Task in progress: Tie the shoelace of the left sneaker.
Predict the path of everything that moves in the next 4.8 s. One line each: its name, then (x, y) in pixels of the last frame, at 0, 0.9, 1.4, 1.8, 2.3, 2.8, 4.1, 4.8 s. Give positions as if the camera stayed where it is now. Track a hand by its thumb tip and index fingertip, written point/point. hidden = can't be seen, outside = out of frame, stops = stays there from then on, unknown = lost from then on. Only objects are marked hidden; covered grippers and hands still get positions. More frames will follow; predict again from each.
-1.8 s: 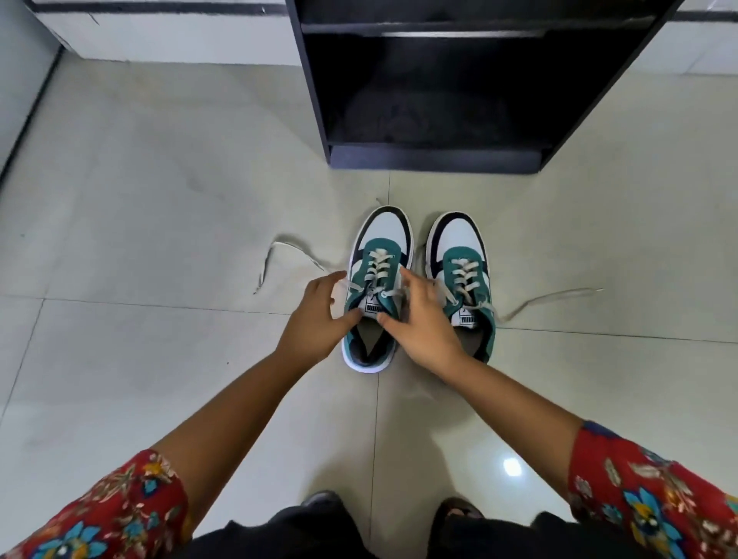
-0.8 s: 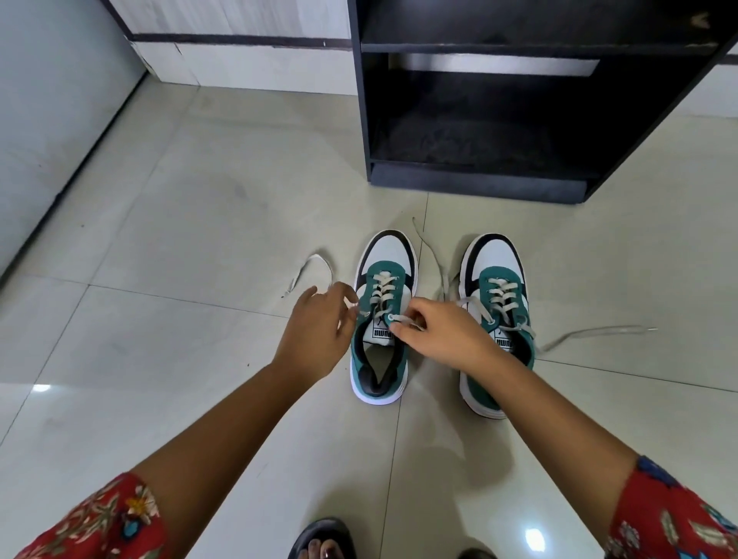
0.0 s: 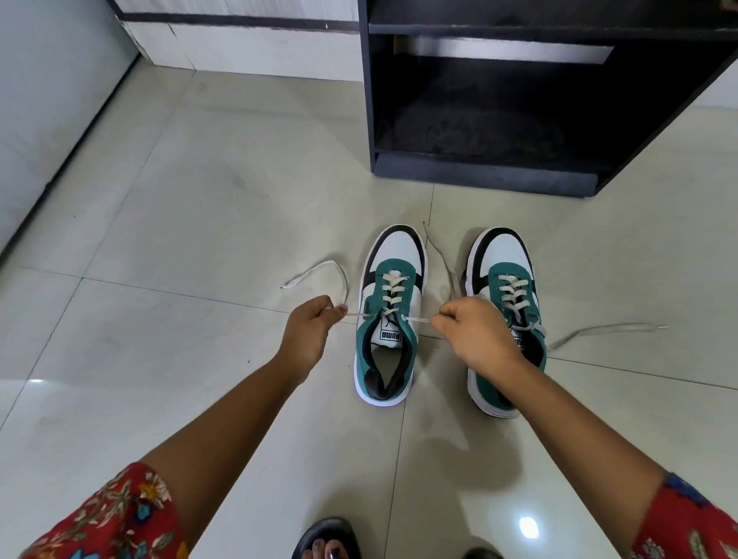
left hand: (344, 306)/(320, 322) (367, 295)/(377, 298) (348, 308)/(359, 309) (370, 265)/(405, 262) (369, 256)/(355, 281) (353, 249)/(317, 277) (363, 308)/(361, 310) (348, 314)/(354, 322)
right hand: (433, 314)/(453, 338) (400, 307)/(400, 312) (421, 311)/(409, 308) (390, 259)/(387, 288) (396, 290)/(390, 260) (493, 241)/(490, 241) (391, 332)/(405, 318) (424, 325)/(424, 328)

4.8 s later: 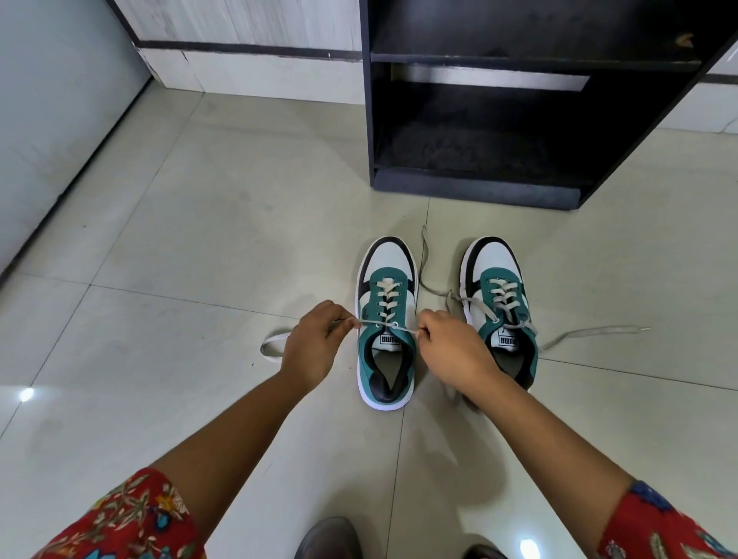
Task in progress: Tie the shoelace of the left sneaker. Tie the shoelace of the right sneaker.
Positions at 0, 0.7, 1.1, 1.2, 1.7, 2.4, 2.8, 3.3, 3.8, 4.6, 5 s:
white and teal sneaker: (386, 323) (389, 326) (391, 328) (390, 328) (392, 328) (384, 339) (386, 341) (386, 339) (385, 338) (382, 332) (370, 310)
left hand: (352, 316)/(357, 324) (348, 287)/(344, 306) (375, 281)/(399, 286) (386, 294)/(409, 295) (386, 296)/(391, 302) (378, 318)/(375, 317) (371, 330)/(360, 320) (332, 295)/(331, 317) (337, 279)/(321, 318) (349, 303)/(359, 320) (341, 282)/(341, 269)
right hand: (424, 326)/(423, 330) (427, 293)/(425, 309) (417, 299)/(398, 291) (412, 309)/(401, 291) (402, 301)/(398, 300) (401, 297)/(390, 307) (377, 325)/(390, 335) (442, 319)/(426, 318) (424, 329)/(427, 322) (399, 333)/(399, 319) (407, 316)/(406, 305)

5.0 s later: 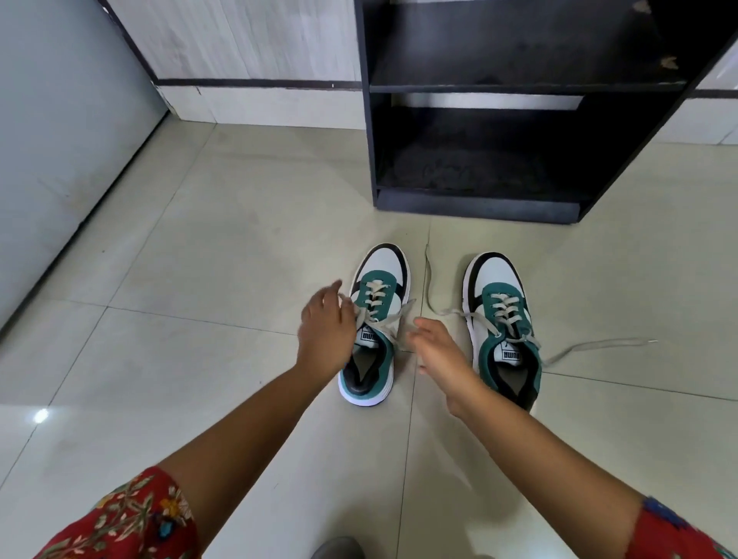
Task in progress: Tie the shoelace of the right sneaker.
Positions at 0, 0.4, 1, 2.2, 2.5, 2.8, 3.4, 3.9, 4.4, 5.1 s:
white and teal sneaker: (503, 335) (503, 335) (510, 337) (507, 344) (516, 343) (516, 342) (511, 343) (519, 345) (510, 347) (507, 346)
left hand: (343, 299)/(342, 286) (470, 320)/(482, 301) (506, 323)/(473, 331) (475, 314)/(481, 330) (509, 302)/(538, 314) (511, 310)/(500, 321) (512, 314)/(495, 331) (493, 292)/(462, 308) (496, 326)/(491, 326) (472, 331)/(468, 332)
right hand: (407, 331)/(407, 320) (566, 344)/(556, 333) (525, 332)/(549, 368) (542, 346)/(531, 343) (546, 323)/(533, 319) (526, 315)/(526, 333) (518, 343)/(512, 317) (623, 304)/(622, 310) (545, 354)/(541, 342) (554, 356)/(551, 363)

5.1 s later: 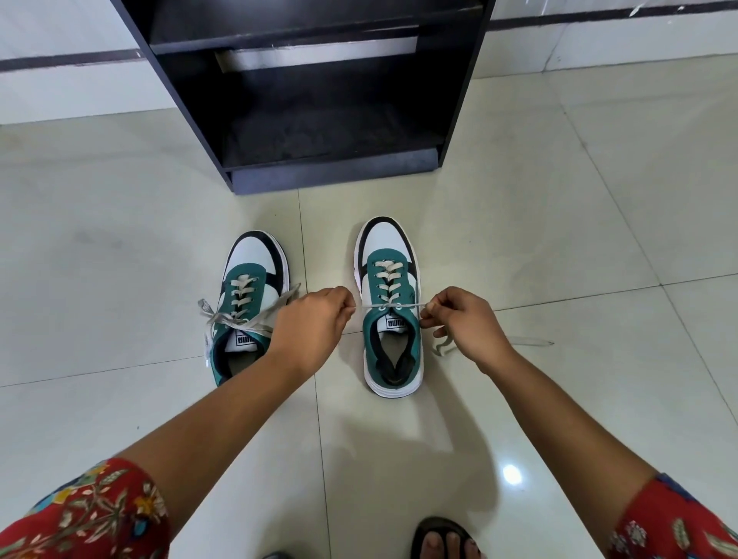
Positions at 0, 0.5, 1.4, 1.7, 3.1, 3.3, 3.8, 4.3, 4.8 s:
left hand: (350, 303)/(349, 305) (342, 300)/(347, 307) (365, 273)/(388, 273) (380, 285)/(382, 254) (373, 287)/(362, 284) (373, 279)/(365, 281) (343, 282)/(335, 289) (359, 279)/(344, 302) (354, 284)/(340, 302)
right hand: (432, 305)/(429, 313) (426, 305)/(424, 322) (412, 282)/(386, 277) (396, 291)/(407, 284) (388, 288)/(396, 301) (392, 287)/(395, 292) (430, 297)/(424, 301) (437, 295)/(440, 304) (442, 300)/(442, 311)

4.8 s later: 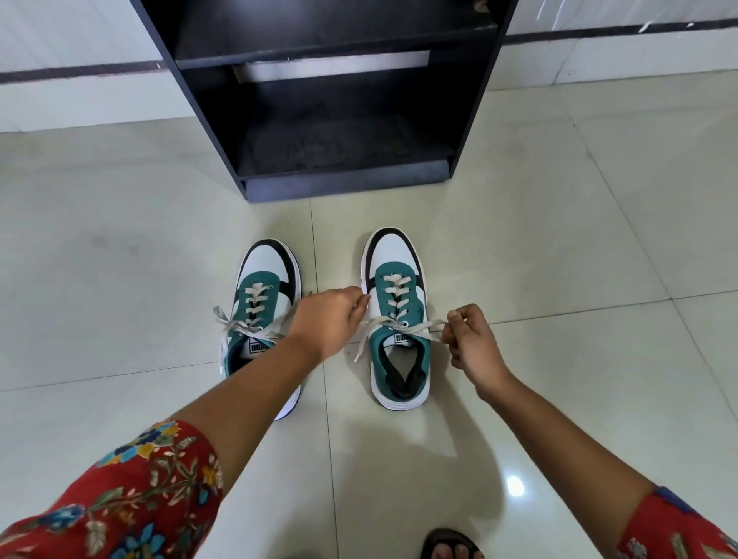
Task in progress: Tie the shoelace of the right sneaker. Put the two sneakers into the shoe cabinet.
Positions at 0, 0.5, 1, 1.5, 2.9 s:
white and teal sneaker: (259, 325) (259, 325) (261, 329) (279, 333) outside
white and teal sneaker: (397, 319) (395, 327) (384, 328) (357, 326) outside
left hand: (366, 294)/(352, 312) (347, 304)/(339, 288) (291, 405)/(261, 366) (296, 405)/(266, 411) outside
right hand: (452, 312)/(453, 323) (415, 337)/(419, 331) (375, 392)/(396, 372) (364, 385)/(386, 374) outside

